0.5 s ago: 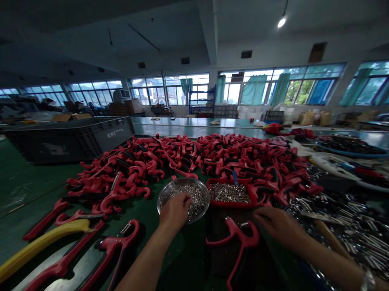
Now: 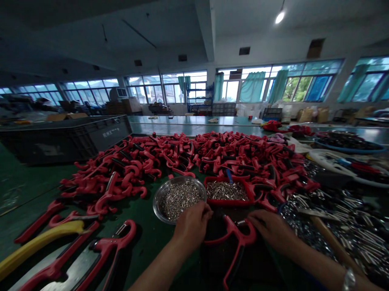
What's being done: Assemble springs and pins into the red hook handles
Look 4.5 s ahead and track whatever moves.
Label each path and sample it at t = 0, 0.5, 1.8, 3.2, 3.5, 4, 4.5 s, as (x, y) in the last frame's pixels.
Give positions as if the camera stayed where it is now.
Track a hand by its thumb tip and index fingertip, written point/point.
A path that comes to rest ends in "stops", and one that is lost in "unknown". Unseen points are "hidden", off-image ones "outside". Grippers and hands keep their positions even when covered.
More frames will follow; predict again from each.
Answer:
red two-handled hook assembly: (239, 236) (240, 235) (249, 249) (238, 239) (241, 240) (239, 237) (232, 232)
left hand: (208, 211)/(210, 213) (225, 229)/(226, 230) (244, 216)/(238, 228) (192, 245)/(198, 242) (192, 243)/(194, 239) (189, 242)/(191, 243) (204, 245)/(202, 250)
right hand: (251, 217)/(246, 220) (252, 219)/(247, 220) (241, 220)/(235, 223) (250, 239)/(247, 244) (254, 236)/(249, 241) (243, 229)/(238, 229) (251, 239)/(233, 229)

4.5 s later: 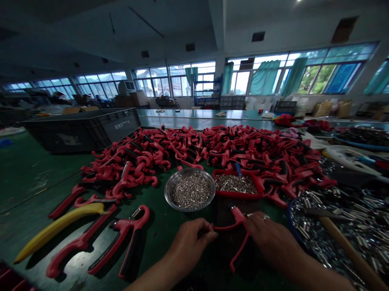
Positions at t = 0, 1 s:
red two-handled hook assembly: (244, 221) (250, 229)
left hand: (213, 232)/(211, 237) (246, 217)/(243, 216)
right hand: (260, 230)/(241, 220) (267, 247)/(252, 226)

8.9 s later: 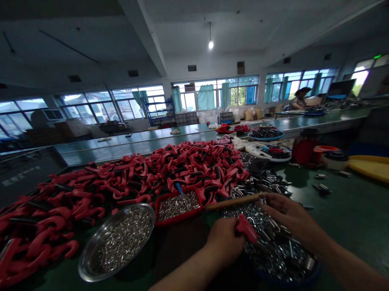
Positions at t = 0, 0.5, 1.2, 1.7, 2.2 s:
single red and black handle: (245, 228) (263, 231) (233, 221) (211, 238) (204, 242)
metal pin with spring: hidden hidden (263, 227) (226, 238) (219, 243)
left hand: (244, 232)/(246, 233) (258, 238)/(255, 231) (244, 217)/(243, 225) (221, 234)/(222, 240) (213, 239)/(216, 250)
right hand: (261, 207)/(255, 200) (272, 220)/(266, 212) (259, 228)/(256, 219) (231, 245)/(224, 233) (227, 248)/(221, 240)

